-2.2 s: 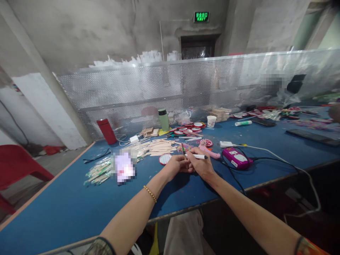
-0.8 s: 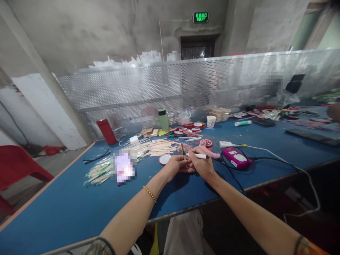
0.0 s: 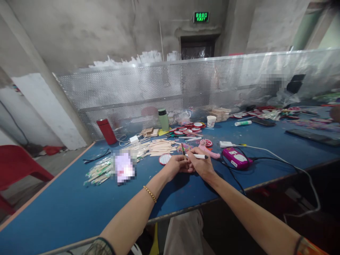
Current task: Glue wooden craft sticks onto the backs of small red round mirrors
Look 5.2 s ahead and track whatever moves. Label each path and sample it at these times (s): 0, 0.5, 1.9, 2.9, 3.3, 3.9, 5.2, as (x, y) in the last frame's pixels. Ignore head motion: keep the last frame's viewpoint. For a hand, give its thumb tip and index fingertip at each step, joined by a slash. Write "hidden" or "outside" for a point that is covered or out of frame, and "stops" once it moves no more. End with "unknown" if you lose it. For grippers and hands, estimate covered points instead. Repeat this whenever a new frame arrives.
wooden craft stick with green markings: (183, 150) (183, 150) (175, 142) stops
white marker with black end: (199, 157) (199, 156) (205, 159) (201, 165) stops
pale marker with teal end: (187, 137) (187, 137) (187, 137) (187, 137) (187, 134) (188, 130) hidden
left hand: (193, 161)/(189, 164) (193, 161)/(189, 163) (184, 150)/(178, 151) (179, 147)/(174, 150) stops
right hand: (187, 151)/(188, 156) (187, 151)/(188, 157) (205, 157)/(202, 159) (181, 131)/(184, 133) (188, 135)/(185, 135) (183, 129)/(183, 130) (193, 139)/(192, 136)

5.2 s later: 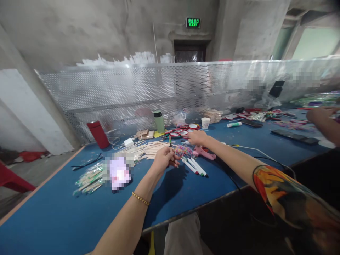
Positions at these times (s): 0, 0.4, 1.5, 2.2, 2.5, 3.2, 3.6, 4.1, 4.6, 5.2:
wooden craft stick with green markings: (171, 143) (169, 143) (178, 149) (179, 152) stops
grey marker: hidden (193, 145) (209, 144) (201, 157) (197, 157) stops
left hand: (178, 151)/(173, 152) (176, 150)/(173, 151) (186, 158)/(181, 160) (189, 161)/(182, 163) stops
right hand: (189, 141)/(189, 138) (185, 134)/(182, 130) (196, 141)/(192, 145) (186, 154)/(189, 158) (183, 153)/(185, 158) (183, 155)/(185, 159) stops

